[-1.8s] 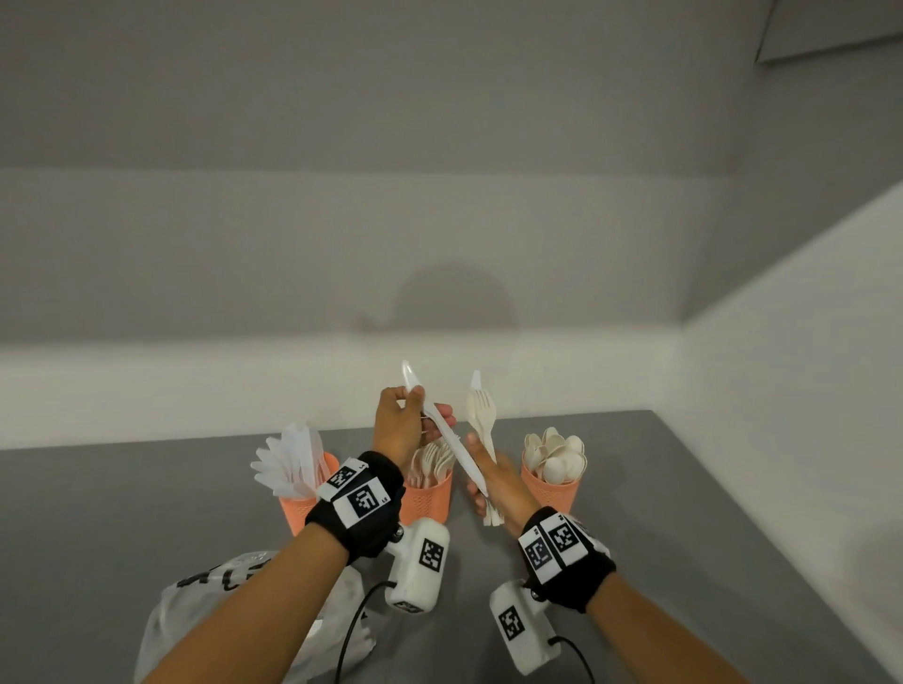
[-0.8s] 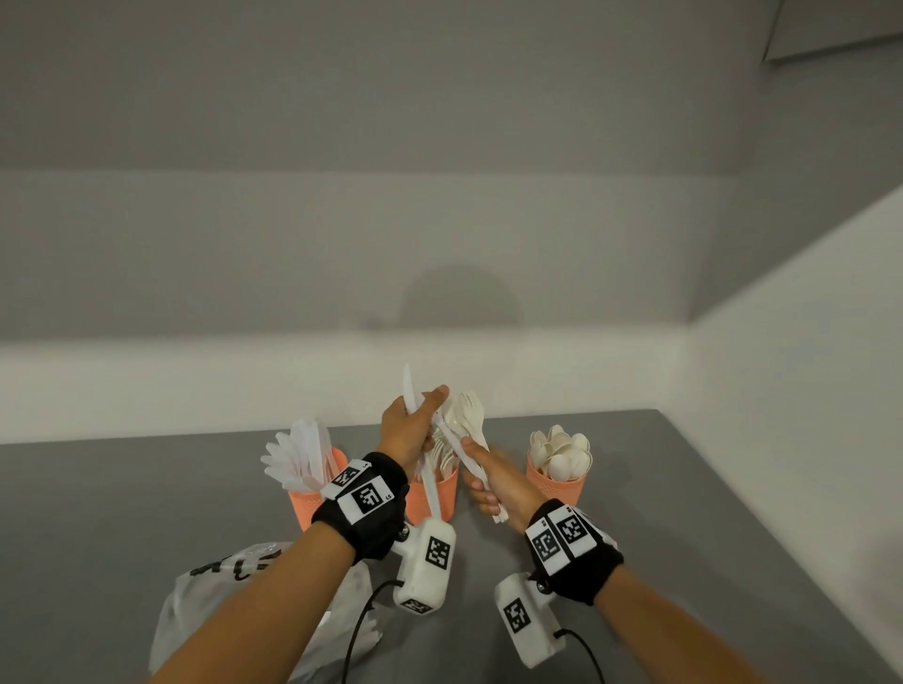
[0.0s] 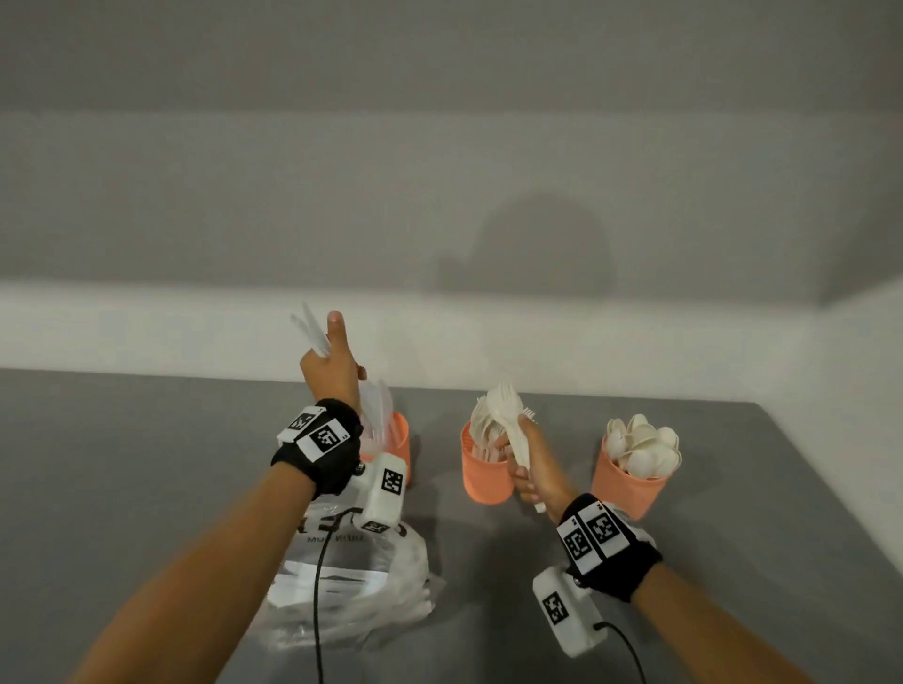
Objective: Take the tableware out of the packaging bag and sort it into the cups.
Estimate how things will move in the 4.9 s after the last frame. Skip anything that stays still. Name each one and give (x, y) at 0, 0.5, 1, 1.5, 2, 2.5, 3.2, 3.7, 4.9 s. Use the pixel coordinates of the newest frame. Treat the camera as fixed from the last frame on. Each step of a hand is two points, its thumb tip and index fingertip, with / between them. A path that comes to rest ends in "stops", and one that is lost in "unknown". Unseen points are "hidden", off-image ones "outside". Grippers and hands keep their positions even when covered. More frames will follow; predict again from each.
clear plastic bag with black lettering: (346, 578) (346, 578) (346, 578) (346, 578) (346, 578) (346, 578) (346, 578) (346, 578) (330, 593)
white plastic knives: (325, 350) (375, 411) hidden hidden hidden hidden hidden hidden hidden
small bunch of white plastic fork and spoon: (518, 443) (511, 435) (508, 408) (544, 408) (684, 385) (680, 423) (649, 434) hidden hidden
white plastic fork: hidden hidden (489, 405) (482, 403) (458, 380) (466, 404) (487, 422) hidden hidden
left hand: (335, 312)/(347, 354) (375, 383)/(373, 373) (431, 368)/(425, 357) (456, 364)/(466, 358) (439, 343)/(442, 336) (454, 379)/(454, 366) (488, 417)/(477, 406) (525, 429)/(483, 393) (278, 595)/(283, 567)
right hand: (522, 414)/(499, 446) (512, 425)/(502, 443) (508, 411)/(496, 426) (543, 416)/(527, 418) (681, 384)/(675, 374) (665, 425)/(665, 427) (629, 420)/(641, 398) (608, 431)/(612, 414) (342, 620)/(337, 568)

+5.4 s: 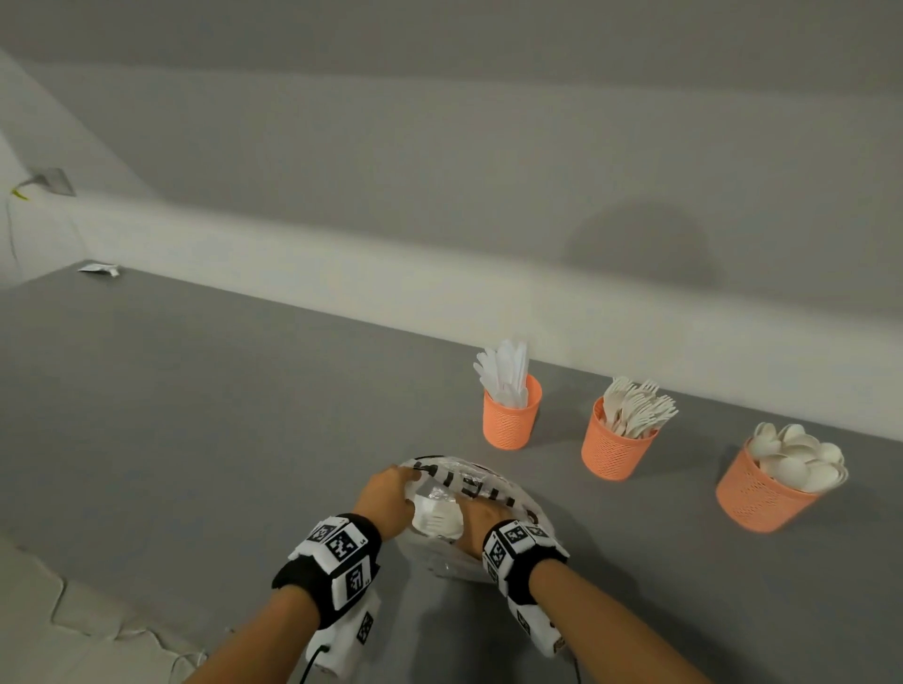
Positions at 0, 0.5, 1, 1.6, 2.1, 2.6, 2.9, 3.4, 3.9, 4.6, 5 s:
clear plastic bag with black lettering: (463, 513) (462, 518) (463, 489) (618, 422) stops
bunch of mixed white plastic cutlery: (439, 515) (448, 483) (533, 403) (666, 366) (725, 401) (733, 431) (741, 426) (751, 424) (726, 396) (664, 379) (657, 377)
bunch of translucent white plastic knives: hidden hidden hidden hidden hidden hidden hidden (668, 405) (648, 384) (513, 325) (525, 363)
left hand: (402, 496)/(415, 469) (385, 462)/(403, 452) (384, 449)/(392, 438) (546, 394)/(573, 424) (701, 388)/(676, 404) (716, 382)/(710, 400) (675, 357)/(650, 349) (648, 368)/(658, 380) (645, 352)/(650, 366) (521, 300)/(514, 310) (518, 346)/(525, 330)
right hand: (434, 528)/(445, 487) (453, 508)/(439, 475) (496, 398)/(501, 393) (602, 355)/(614, 342) (647, 408)/(645, 410) (643, 429)/(650, 438) (659, 404)/(654, 423) (678, 398)/(663, 421) (658, 379)/(642, 392) (605, 378)/(618, 398) (596, 384)/(617, 404)

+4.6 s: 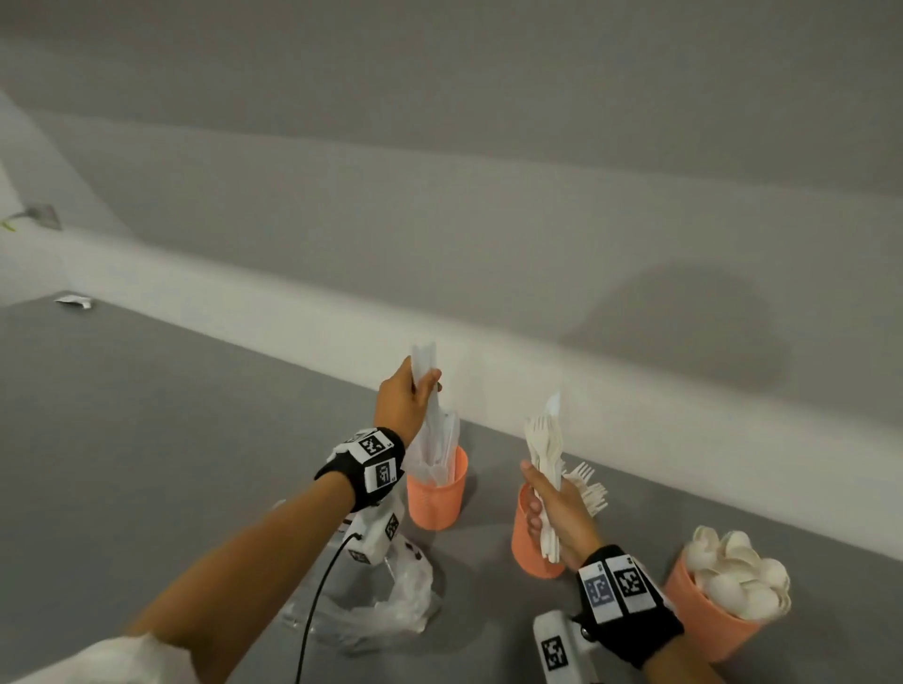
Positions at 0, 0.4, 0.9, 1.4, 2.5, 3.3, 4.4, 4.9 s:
bunch of mixed white plastic cutlery: (546, 479) (537, 481) (543, 490) (543, 502) (557, 504) (563, 503) (629, 538) (674, 549)
bunch of translucent white plastic knives: (427, 395) (448, 436) hidden hidden hidden hidden hidden hidden
few white plastic knives: hidden hidden hidden (525, 437) (502, 449) (445, 449) hidden hidden
white plastic forks: hidden hidden hidden hidden hidden hidden (606, 493) (549, 437)
left hand: (436, 369)/(432, 378) (440, 417)/(452, 399) (497, 411)/(481, 395) (548, 418)/(547, 442) (475, 389)/(473, 372) (447, 421)/(445, 423) (609, 472)/(608, 479) (551, 386)/(561, 370)
right hand: (520, 462)/(530, 487) (509, 469)/(527, 494) (515, 472)/(523, 497) (513, 485)/(509, 479) (536, 466)/(515, 479) (546, 474)/(525, 480) (609, 496)/(577, 516) (653, 510)/(621, 515)

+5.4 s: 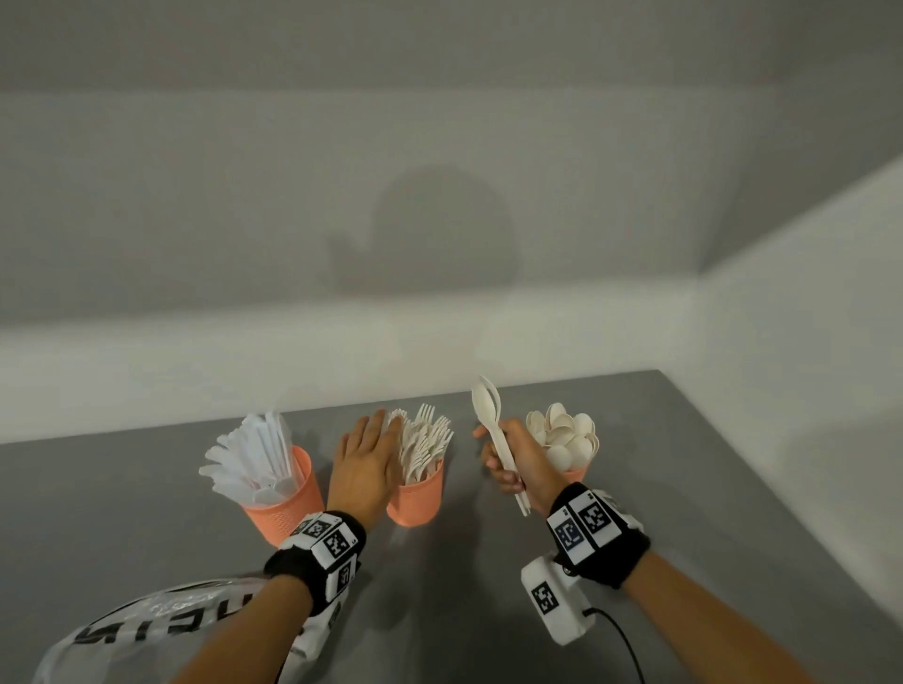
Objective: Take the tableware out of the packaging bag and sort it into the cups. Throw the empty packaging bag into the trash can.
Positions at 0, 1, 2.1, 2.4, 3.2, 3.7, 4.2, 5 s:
clear plastic bag with black lettering: (162, 635) (162, 635) (162, 635) (162, 635) (162, 635) (162, 635) (162, 635) outside
bunch of mixed white plastic cutlery: (499, 440) (492, 413) (581, 391) (568, 411) hidden hidden hidden hidden
white plastic fork: hidden (463, 399) (390, 392) (380, 414) hidden hidden hidden hidden
left hand: (393, 450)/(399, 420) (475, 391)/(473, 411) (362, 346)/(382, 335) (367, 380)/(381, 364) (421, 432)/(402, 400) (442, 450)/(412, 412) (452, 437)/(407, 400) outside
right hand: (497, 421)/(474, 435) (484, 412)/(489, 418) (596, 350)/(585, 368) (562, 392)/(547, 395) (534, 391)/(551, 363) (520, 422)/(534, 397) (523, 416)/(537, 384) outside/(229, 531)

